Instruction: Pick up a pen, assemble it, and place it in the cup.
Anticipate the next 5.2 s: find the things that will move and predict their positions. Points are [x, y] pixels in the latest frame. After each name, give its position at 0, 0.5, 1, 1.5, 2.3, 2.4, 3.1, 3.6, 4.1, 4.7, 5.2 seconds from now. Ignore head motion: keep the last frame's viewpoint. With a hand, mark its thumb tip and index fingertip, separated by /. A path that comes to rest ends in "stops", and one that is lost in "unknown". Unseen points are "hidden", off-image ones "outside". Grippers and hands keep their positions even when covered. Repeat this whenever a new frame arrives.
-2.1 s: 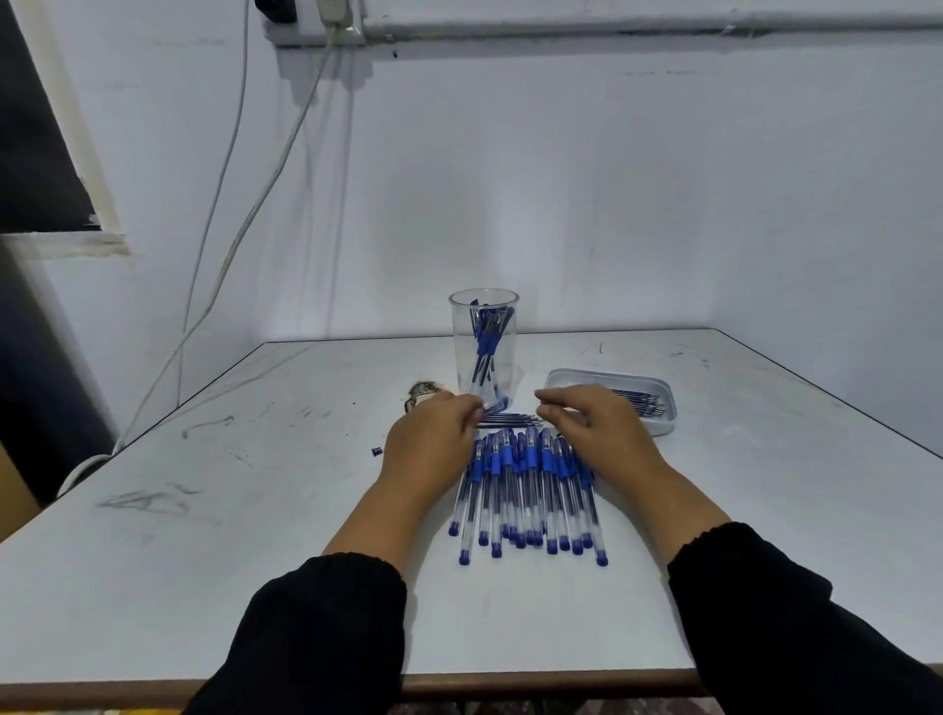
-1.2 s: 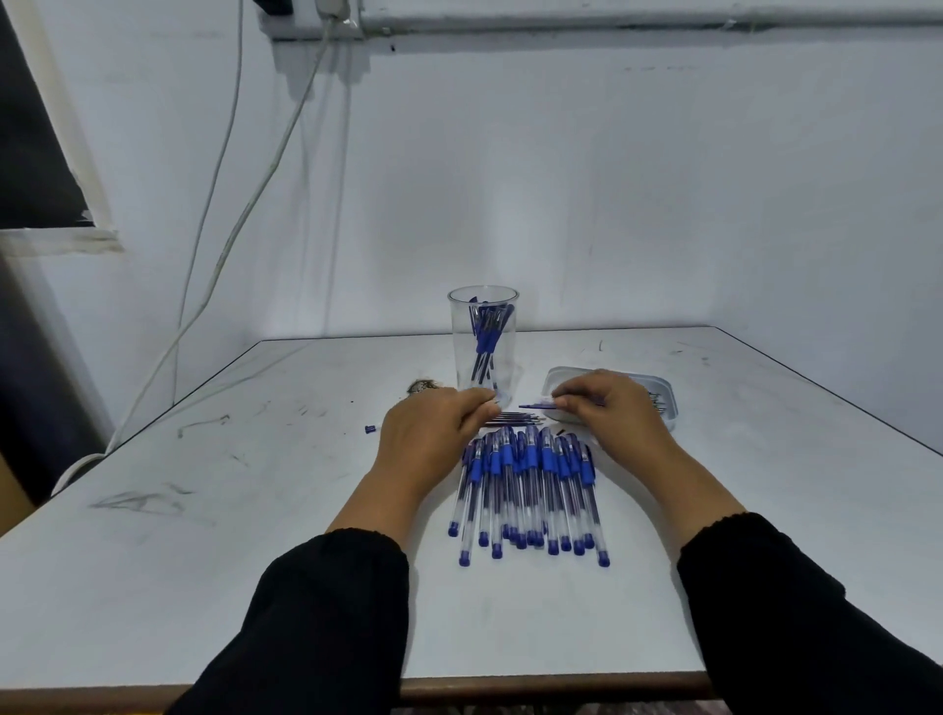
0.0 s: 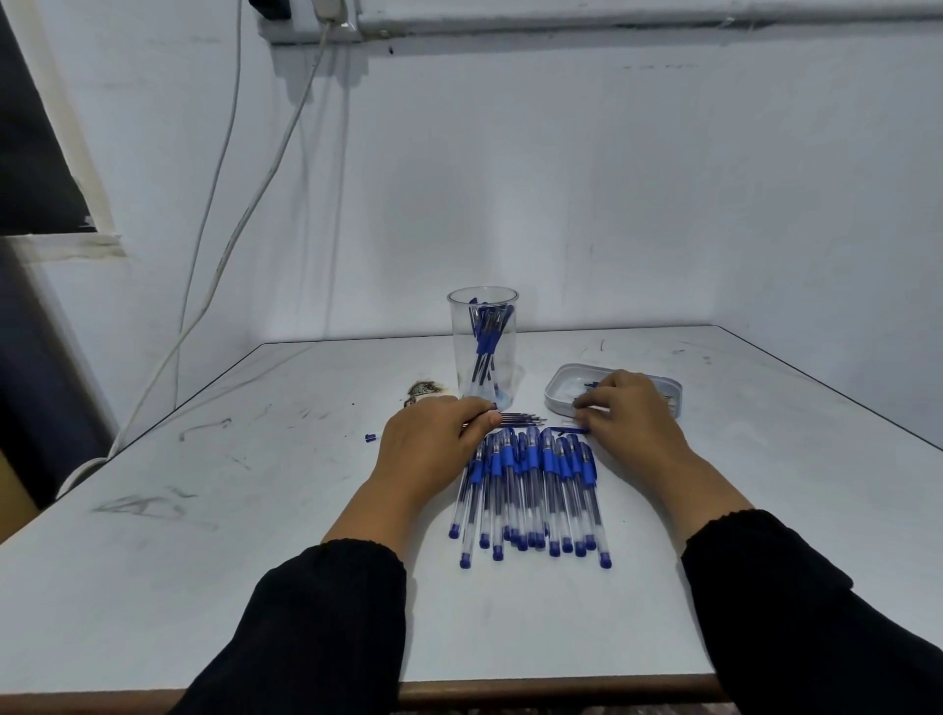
clear pen with blue grip: [436, 427] [436, 427] [436, 427] [447, 424] [458, 421] [457, 422] [459, 425] [460, 425] [449, 422] [460, 410] [416, 400]
small metal pen tip: hidden hidden hidden hidden [521, 417] [519, 417] [525, 419] [527, 418] [579, 422] hidden hidden
left hand: [495, 407]/[494, 404] [493, 407]/[493, 404] [493, 406]/[493, 402] [484, 411]/[495, 407] [500, 410]/[502, 412] [500, 410]/[501, 411] [502, 409]/[503, 412] [500, 411]/[500, 412] [491, 406]/[493, 406] [483, 409]/[498, 392] [434, 398]/[458, 383]
right hand: [579, 401]/[572, 397] [516, 422]/[508, 420] [513, 432]/[510, 427] [519, 416]/[510, 419] [515, 418]/[513, 404] [515, 406]/[513, 405] [520, 423]/[522, 408] [527, 419]/[526, 407] [583, 421]/[570, 421] [540, 404]/[539, 397] [557, 392]/[553, 391]

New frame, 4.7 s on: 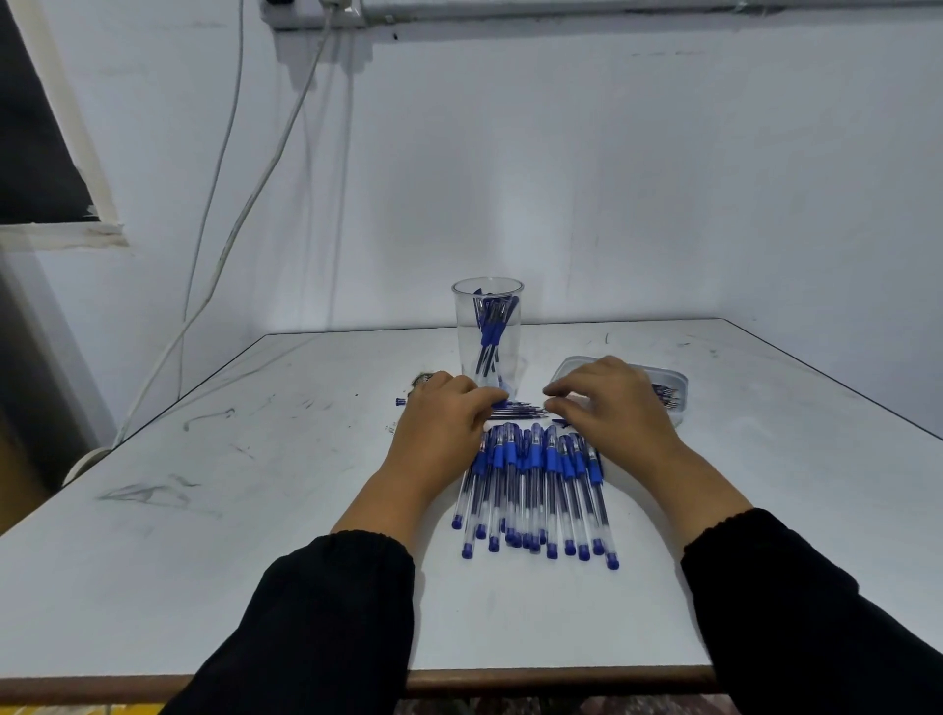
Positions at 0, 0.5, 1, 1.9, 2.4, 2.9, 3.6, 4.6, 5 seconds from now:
clear pen with blue grip: [464, 401] [420, 391] [393, 390] [397, 391] [397, 391] [398, 391] [400, 392] [411, 394] [415, 396]
thin blue ink refill: [525, 401] [517, 394] [501, 406] [502, 406] [502, 406] [502, 405] [503, 405] [504, 406] hidden
left hand: [487, 400]/[502, 384] [438, 389]/[462, 374] [411, 385]/[432, 365] [414, 386]/[438, 369] [417, 384]/[439, 366] [417, 385]/[440, 366] [419, 385]/[441, 367] [432, 388]/[456, 375] [437, 389]/[461, 374]
right hand: [545, 396]/[543, 388] [562, 384]/[558, 383] [543, 400]/[540, 397] [534, 400]/[534, 396] [527, 411]/[531, 405] [526, 409]/[537, 407] [527, 404]/[540, 401] [607, 383]/[603, 377] [626, 404]/[616, 397]

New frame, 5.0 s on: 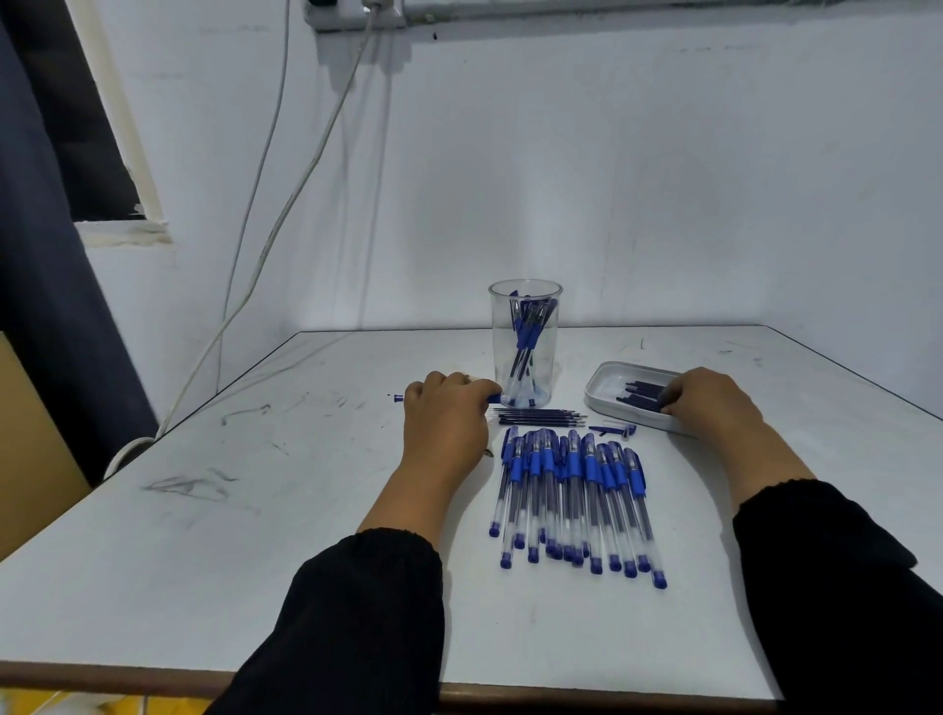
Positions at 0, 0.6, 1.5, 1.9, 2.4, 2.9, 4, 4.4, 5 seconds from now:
clear pen with blue grip: [449, 398] [453, 399] [475, 399] [479, 399] [481, 399] [479, 397] [499, 403] stops
small metal pen tip: [631, 429] [631, 429] [631, 429] [631, 429] [631, 429] [631, 429] hidden hidden [571, 394]
thin blue ink refill: [651, 404] [652, 403] [604, 388] [588, 393] [584, 394] [579, 388] [559, 400] [559, 401] [558, 393]
left hand: [473, 392]/[496, 377] [476, 393]/[498, 379] [500, 387]/[520, 369] [509, 390]/[523, 369] [519, 392]/[528, 372] [511, 388]/[522, 372] [532, 394]/[530, 386] stops
right hand: [666, 413]/[654, 405] [670, 407]/[657, 398] [631, 394]/[586, 378] [613, 396]/[572, 384] [612, 396]/[569, 380] [618, 390]/[609, 382] [622, 420]/[618, 412] [619, 410]/[614, 410] [576, 395]/[577, 388]

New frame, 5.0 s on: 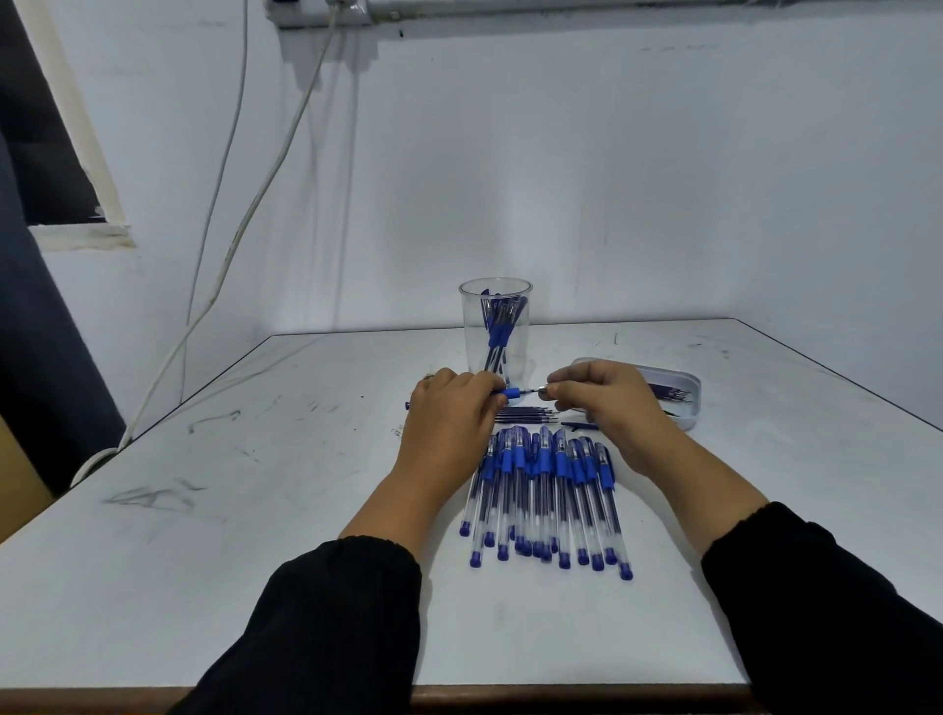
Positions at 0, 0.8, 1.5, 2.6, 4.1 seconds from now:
clear pen cap with blue clip: [581, 425] [581, 425] [581, 425] [581, 425] [546, 392]
right hand: [546, 392]/[546, 385] [546, 372]/[541, 404] [543, 380]/[537, 392] [586, 407]/[585, 405] [556, 393]/[550, 381]

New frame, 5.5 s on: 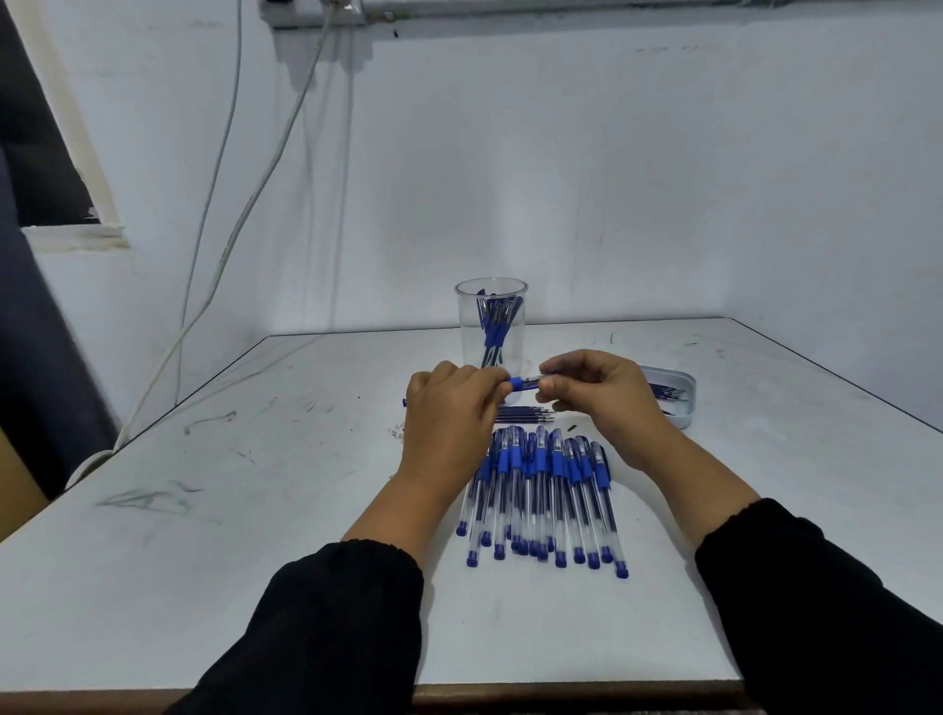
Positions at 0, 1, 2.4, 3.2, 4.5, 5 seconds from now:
clear pen with blue grip: [474, 391] [510, 291] hidden hidden hidden hidden
clear pen with blue grip: [471, 485] [471, 485] [471, 485] [458, 488] [445, 423] [457, 424]
clear pen cap with blue clip: hidden [480, 440] [480, 440] hidden [507, 405] [541, 411]
left hand: [503, 383]/[504, 375] [504, 316]/[455, 276] [459, 433]/[471, 431] [471, 427]/[483, 427] [499, 402]/[502, 402] [525, 408]/[526, 394]
right hand: [541, 384]/[542, 369] [513, 256]/[498, 247] [577, 414]/[567, 414] [576, 415]/[568, 416] [552, 401]/[541, 391] [538, 408]/[531, 401]

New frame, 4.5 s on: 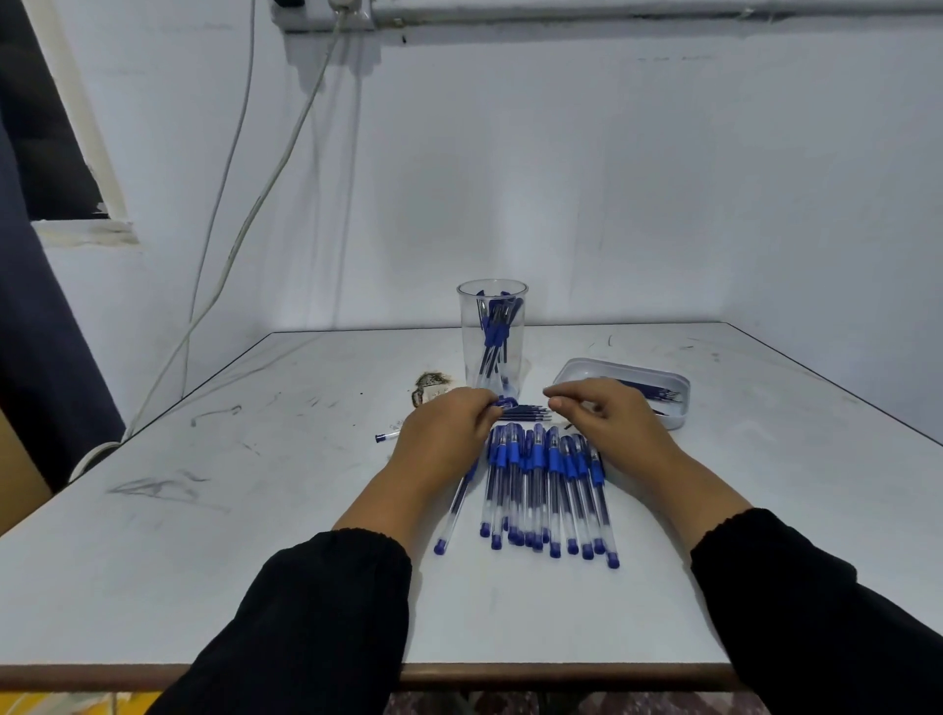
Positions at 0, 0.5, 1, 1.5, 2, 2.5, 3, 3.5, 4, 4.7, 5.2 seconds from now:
clear pen with blue grip: [445, 419] [457, 420] [435, 413] [452, 403] [467, 403] [460, 401] [463, 404] [457, 403] [458, 406] [461, 402] [394, 383]
clear pen cap with blue clip: [505, 402] [538, 408] [572, 414] [575, 416] hidden hidden hidden [573, 415] stops
small metal pen tip: hidden hidden hidden hidden [520, 399] [521, 395] [526, 398] [584, 400] [577, 421] stops
left hand: [498, 399]/[501, 399] [523, 405]/[524, 392] [500, 392]/[493, 394] [494, 398]/[505, 382] [504, 401]/[510, 389] [499, 400]/[503, 386] [499, 401]/[504, 388] [495, 397]/[497, 386] [491, 402]/[496, 393] [480, 410]/[498, 389] [412, 387]/[431, 362]
right hand: [549, 399]/[539, 389] [535, 405]/[529, 399] [593, 403]/[586, 411] [589, 393]/[585, 408] [515, 393]/[518, 398] [521, 390]/[521, 383] [526, 403]/[528, 392] [587, 401]/[574, 396] [578, 410]/[566, 406] [541, 405]/[540, 398] [568, 390]/[564, 389]

